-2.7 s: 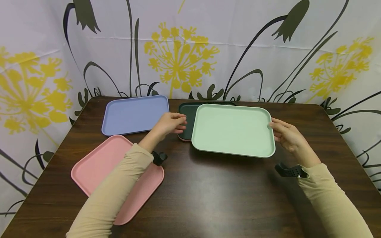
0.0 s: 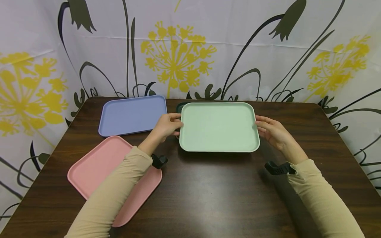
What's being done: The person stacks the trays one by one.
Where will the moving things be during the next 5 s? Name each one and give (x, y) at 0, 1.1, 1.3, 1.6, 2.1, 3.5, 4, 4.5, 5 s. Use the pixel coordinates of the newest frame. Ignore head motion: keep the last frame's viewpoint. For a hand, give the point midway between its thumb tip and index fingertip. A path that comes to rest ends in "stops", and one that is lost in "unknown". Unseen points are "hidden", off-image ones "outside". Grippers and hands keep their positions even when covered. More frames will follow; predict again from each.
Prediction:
light green tray: (219, 127) (215, 118) (215, 117) (214, 115) (211, 115) (208, 117) stops
right hand: (246, 120) (242, 119) (241, 118) (240, 117) (236, 118) (233, 120) stops

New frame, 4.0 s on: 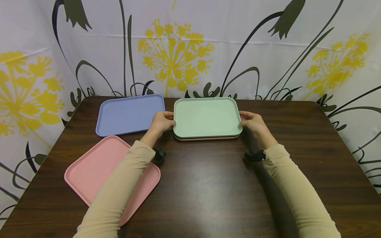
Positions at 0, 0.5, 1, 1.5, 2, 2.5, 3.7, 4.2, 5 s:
left hand: (168, 118) (168, 118) (168, 119) (168, 118) (167, 118) (164, 115) (126, 101) (109, 105) (95, 114)

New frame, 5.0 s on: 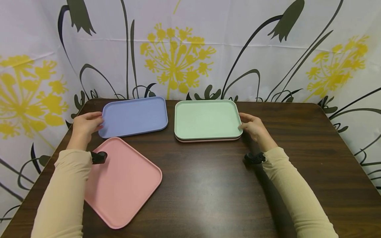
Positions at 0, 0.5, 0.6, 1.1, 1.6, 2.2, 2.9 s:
left hand: (98, 116) (94, 121) (93, 122) (93, 126) stops

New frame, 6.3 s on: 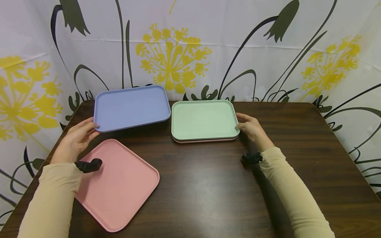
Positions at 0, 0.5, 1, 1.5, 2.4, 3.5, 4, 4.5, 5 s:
blue tray: (132, 108) (137, 107) (145, 105) (152, 104) (176, 110) (187, 115) (190, 116) (192, 116) (194, 116)
right hand: (228, 121) (228, 120) (230, 118) (234, 112) (225, 112) (216, 115) (218, 117) (219, 119) (222, 118)

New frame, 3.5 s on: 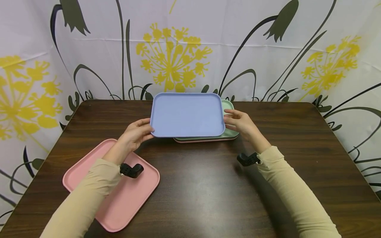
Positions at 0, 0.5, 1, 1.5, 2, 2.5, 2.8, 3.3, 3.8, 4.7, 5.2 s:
blue tray: (188, 115) (190, 115) (192, 115) (195, 116) (199, 114) (202, 115) (203, 115) stops
left hand: (147, 125) (150, 125) (152, 124) (155, 123) (159, 123) (163, 124) (163, 124) stops
right hand: (216, 115) (218, 117) (220, 119) (222, 118) (225, 116) (228, 117) stops

